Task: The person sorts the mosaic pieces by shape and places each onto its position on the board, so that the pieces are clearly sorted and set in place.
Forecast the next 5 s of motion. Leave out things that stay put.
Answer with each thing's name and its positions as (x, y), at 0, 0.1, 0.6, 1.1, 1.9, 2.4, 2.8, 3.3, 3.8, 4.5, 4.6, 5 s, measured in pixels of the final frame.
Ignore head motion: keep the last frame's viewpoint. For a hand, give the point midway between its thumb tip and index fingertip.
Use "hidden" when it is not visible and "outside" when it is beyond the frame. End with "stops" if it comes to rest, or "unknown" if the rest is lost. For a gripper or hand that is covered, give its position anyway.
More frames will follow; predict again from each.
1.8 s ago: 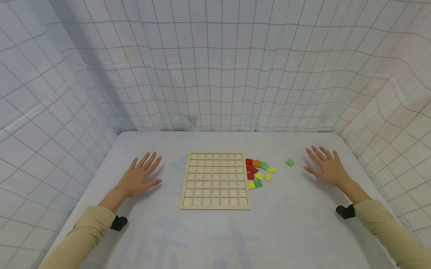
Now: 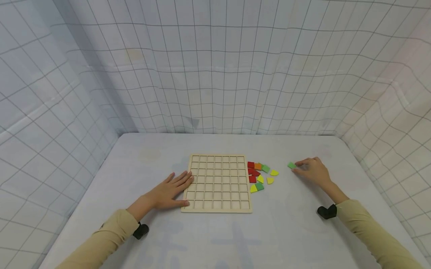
light green square tile: (292, 166) (291, 166) (291, 166) (291, 165) (285, 162) (277, 158) (270, 156) (263, 155) (256, 154) (248, 155) (247, 156) (244, 157)
right hand: (288, 167) (288, 167) (288, 167) (287, 166) (281, 163) (273, 160) (266, 157) (257, 155) (252, 155) (242, 157) (241, 157) (239, 158)

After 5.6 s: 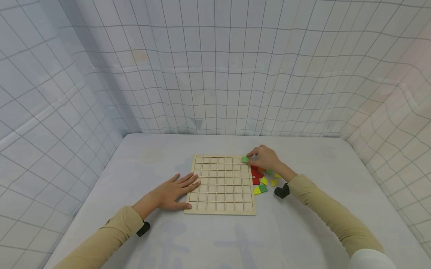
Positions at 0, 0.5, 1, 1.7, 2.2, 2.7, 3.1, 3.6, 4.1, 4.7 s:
right hand: (240, 160) (239, 160) (239, 160) (242, 158) (250, 158) (257, 160) (261, 164) (265, 169) stops

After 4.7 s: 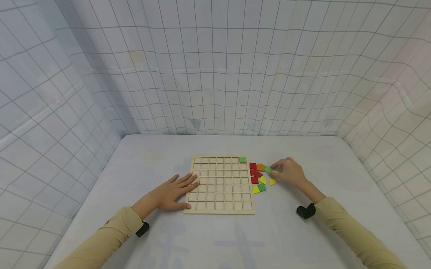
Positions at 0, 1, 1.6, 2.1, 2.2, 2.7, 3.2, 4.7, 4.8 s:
light green square tile: (267, 170) (267, 167) (265, 164) (261, 160) (259, 160) (253, 159) (247, 158) (236, 159) (236, 159)
right hand: (263, 172) (263, 169) (260, 165) (255, 162) (254, 162) (247, 160) (241, 159) (230, 160) (230, 160)

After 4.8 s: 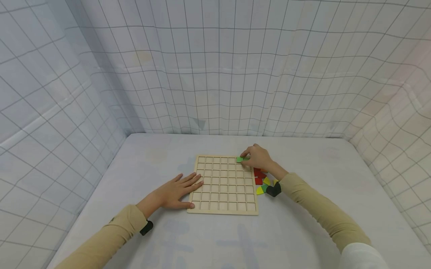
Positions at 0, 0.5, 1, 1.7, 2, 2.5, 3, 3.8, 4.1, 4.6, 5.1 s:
right hand: (234, 160) (233, 161) (234, 159) (243, 157) (247, 158) (253, 161) (257, 165) stops

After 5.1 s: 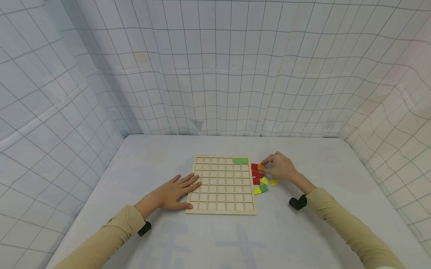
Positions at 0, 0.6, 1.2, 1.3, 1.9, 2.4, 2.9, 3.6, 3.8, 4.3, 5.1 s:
orange square tile: (261, 167) (256, 163) (248, 161) (247, 160) (240, 159) (235, 159) (232, 160) stops
right hand: (254, 168) (250, 164) (243, 161) (241, 161) (234, 160) (229, 161) (226, 161) stops

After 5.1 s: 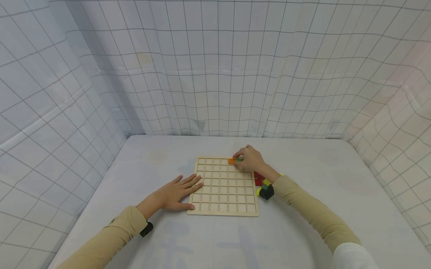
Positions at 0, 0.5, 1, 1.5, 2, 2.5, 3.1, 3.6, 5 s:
red square tile: (256, 169) (256, 169) (256, 169) (256, 169) (256, 169) (256, 167) (257, 166) (257, 165) (242, 160)
right hand: (227, 161) (234, 159) (243, 159) (250, 161) (252, 166) (251, 166) (252, 167) (253, 166) (238, 161)

